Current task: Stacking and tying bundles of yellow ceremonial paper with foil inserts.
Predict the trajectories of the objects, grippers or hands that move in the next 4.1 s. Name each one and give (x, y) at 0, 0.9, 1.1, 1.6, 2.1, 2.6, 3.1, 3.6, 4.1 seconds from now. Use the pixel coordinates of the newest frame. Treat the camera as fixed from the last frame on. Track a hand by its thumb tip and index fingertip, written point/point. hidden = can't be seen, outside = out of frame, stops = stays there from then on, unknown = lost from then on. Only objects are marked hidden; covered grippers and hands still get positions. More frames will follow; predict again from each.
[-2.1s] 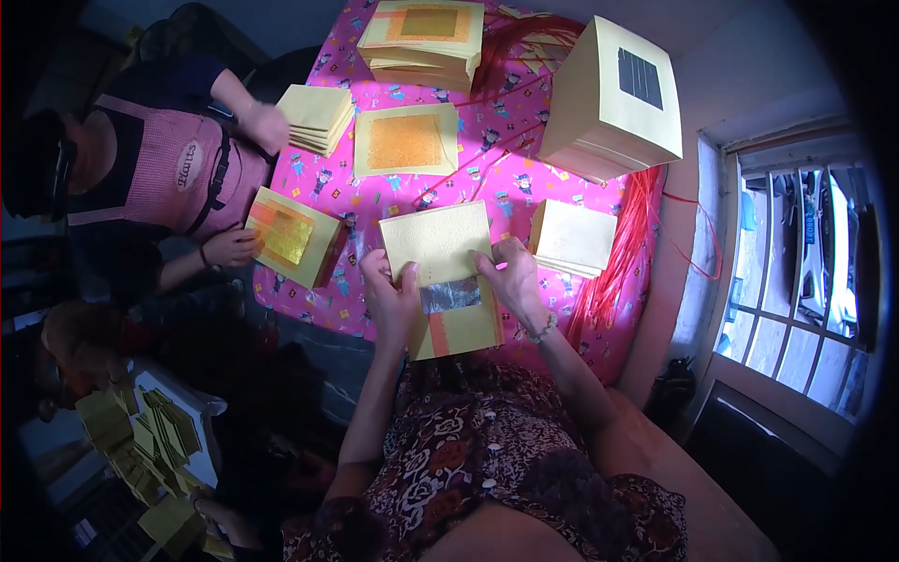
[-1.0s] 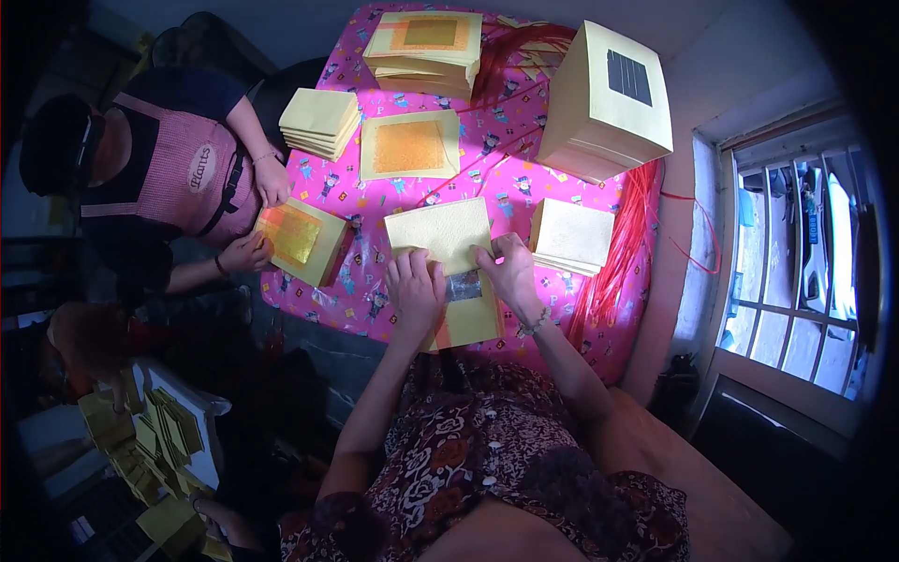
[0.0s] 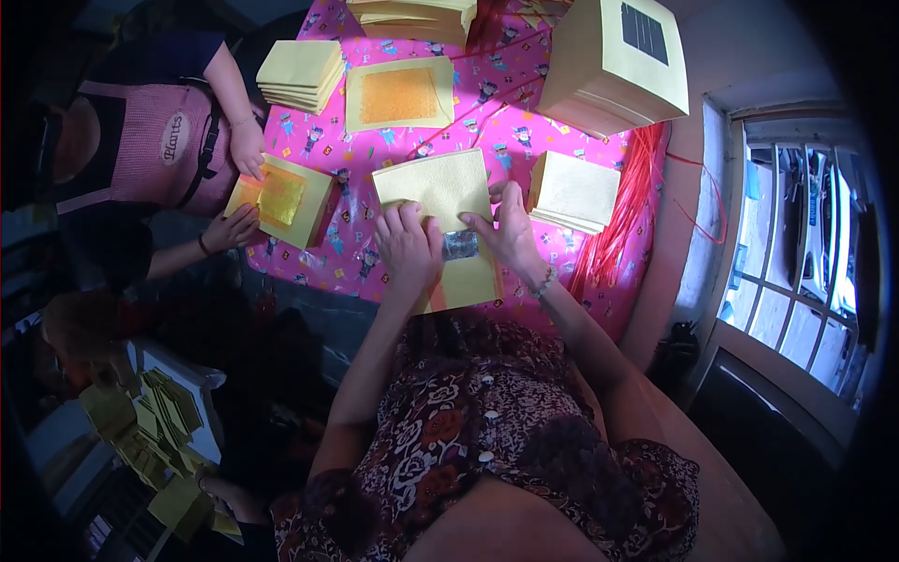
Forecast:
folded yellow paper with silver foil: (433, 191) (433, 191) (434, 189) (433, 190) (428, 192) (433, 191) (433, 188) (432, 190) (568, 178)
left hand: (441, 222)/(416, 206) (448, 224)/(415, 204) (445, 223)/(417, 202) (405, 229)/(389, 210) (400, 234)/(388, 220) (398, 229)/(388, 211) (387, 228)/(395, 242) (400, 205)/(415, 209) (520, 221)/(509, 201)
right hand: (465, 219)/(493, 193) (453, 223)/(487, 182) (453, 217)/(485, 180) (453, 214)/(485, 178) (460, 218)/(482, 185) (462, 223)/(500, 177) (450, 224)/(447, 215) (451, 230)/(444, 212) (593, 193)/(591, 182)

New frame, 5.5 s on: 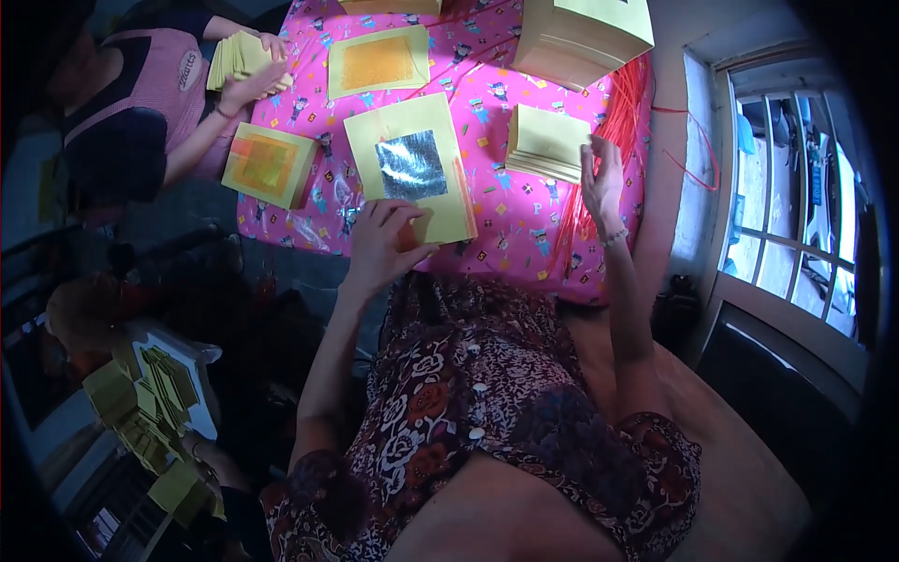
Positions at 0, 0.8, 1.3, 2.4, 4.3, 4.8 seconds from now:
left hand: (428, 242)/(418, 213) (419, 224)/(417, 215) (422, 215)/(419, 212) (424, 222)/(418, 218) (376, 200)/(371, 190) (379, 195)/(372, 191)
right hand: (584, 148)/(594, 140) (455, 222)/(459, 214) (451, 213)/(459, 207) (457, 230)/(456, 206) (455, 197)/(443, 172) (446, 168)/(467, 165)

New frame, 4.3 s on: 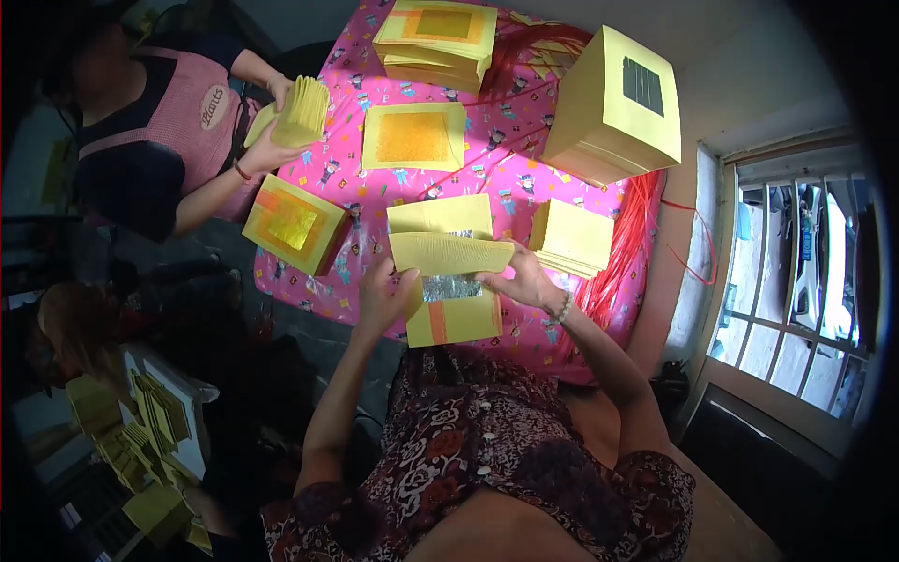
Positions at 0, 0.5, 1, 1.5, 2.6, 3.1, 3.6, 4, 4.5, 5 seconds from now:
folded yellow paper with silver foil: (445, 246) (446, 239) (444, 240) (443, 238) (445, 232) (445, 224) (447, 223) (446, 227) (450, 222) (454, 225)
left hand: (412, 274)/(408, 264) (415, 270)/(409, 265) (416, 271)/(402, 262) (415, 266)/(399, 258) (425, 253)/(418, 239) (450, 245)/(433, 226) (450, 249)/(431, 229) (450, 249)/(431, 228) (454, 248)/(435, 227) (439, 253)/(416, 228)
right hand: (481, 281)/(474, 258) (477, 254)/(493, 254) (477, 254)/(496, 264) (476, 249)/(498, 255) (476, 240)/(494, 242) (475, 233)/(493, 231) (466, 253)/(496, 234) (482, 249)/(490, 240) (466, 251)/(495, 223) (469, 251)/(501, 224)

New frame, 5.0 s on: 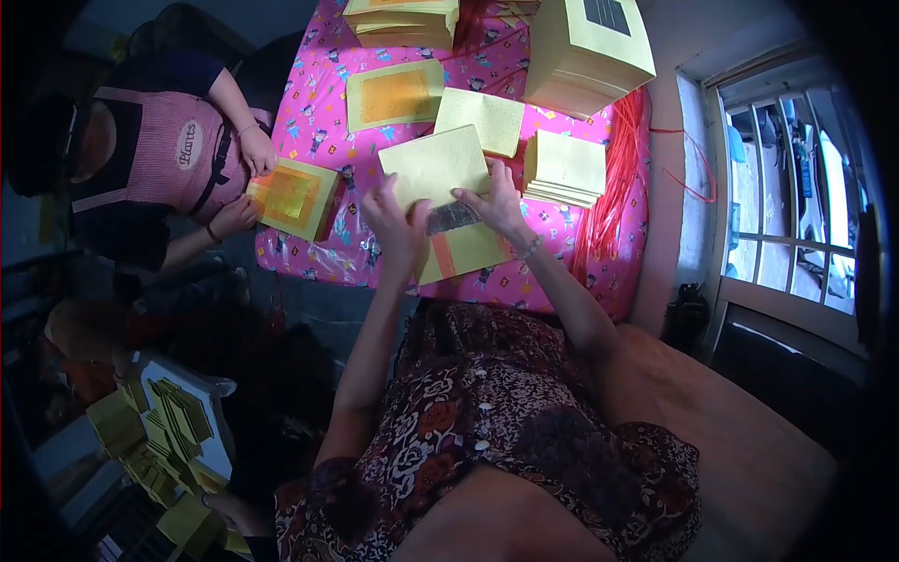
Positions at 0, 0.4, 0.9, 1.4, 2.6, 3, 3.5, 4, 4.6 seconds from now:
folded yellow paper with silver foil: (435, 169) (433, 168) (429, 163) (420, 163) (499, 146) (563, 161) (547, 161) stops
bundle of folded yellow papers: (566, 169) (566, 169) (566, 169) (566, 169) (566, 169) (566, 169) (551, 169) (548, 170) (543, 163)
left hand: (424, 200)/(395, 179) (410, 203)/(382, 187) (406, 199)/(366, 178) (415, 194)/(354, 179) (443, 175)/(431, 156) (526, 173)/(530, 154) (515, 177)/(525, 165) (533, 182)/(479, 184) (544, 169)/(515, 178)
right hand: (455, 193)/(486, 161) (453, 194)/(484, 162) (447, 188)/(481, 159) (452, 180)/(463, 157) (542, 161)/(538, 163) (590, 177)/(591, 176) (573, 181)/(581, 181) (571, 183)/(589, 148) (567, 187)/(572, 144)

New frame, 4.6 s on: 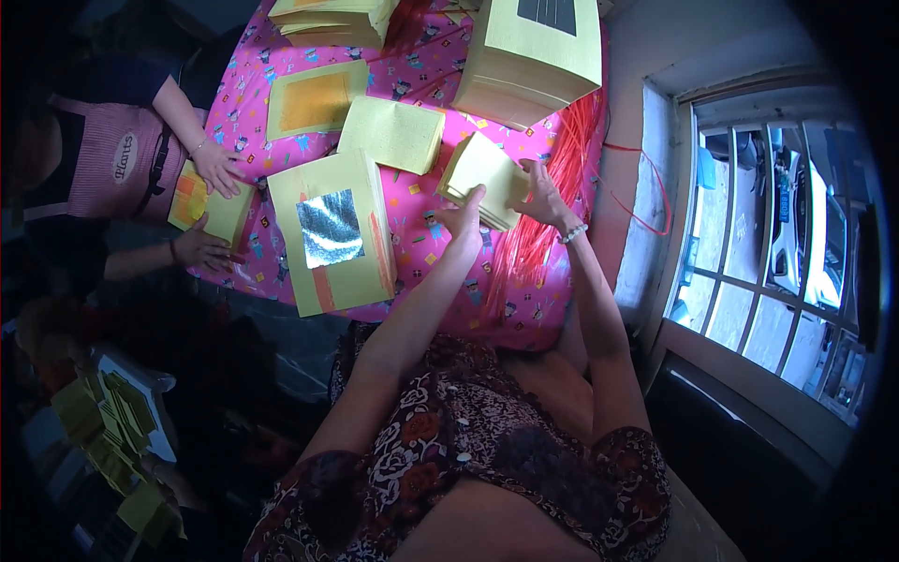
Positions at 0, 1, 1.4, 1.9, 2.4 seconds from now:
bundle of folded yellow papers: (485, 181) (493, 196) (482, 200) (473, 195) (470, 196)
left hand: (486, 186)/(456, 191) (493, 217)/(460, 179) (490, 222)/(461, 178) (470, 220)/(436, 196) (462, 223)/(438, 196)
right hand: (510, 205)/(520, 158) (500, 229)/(513, 173) (496, 221)/(481, 163) (490, 219)/(476, 175) (487, 219)/(475, 175)

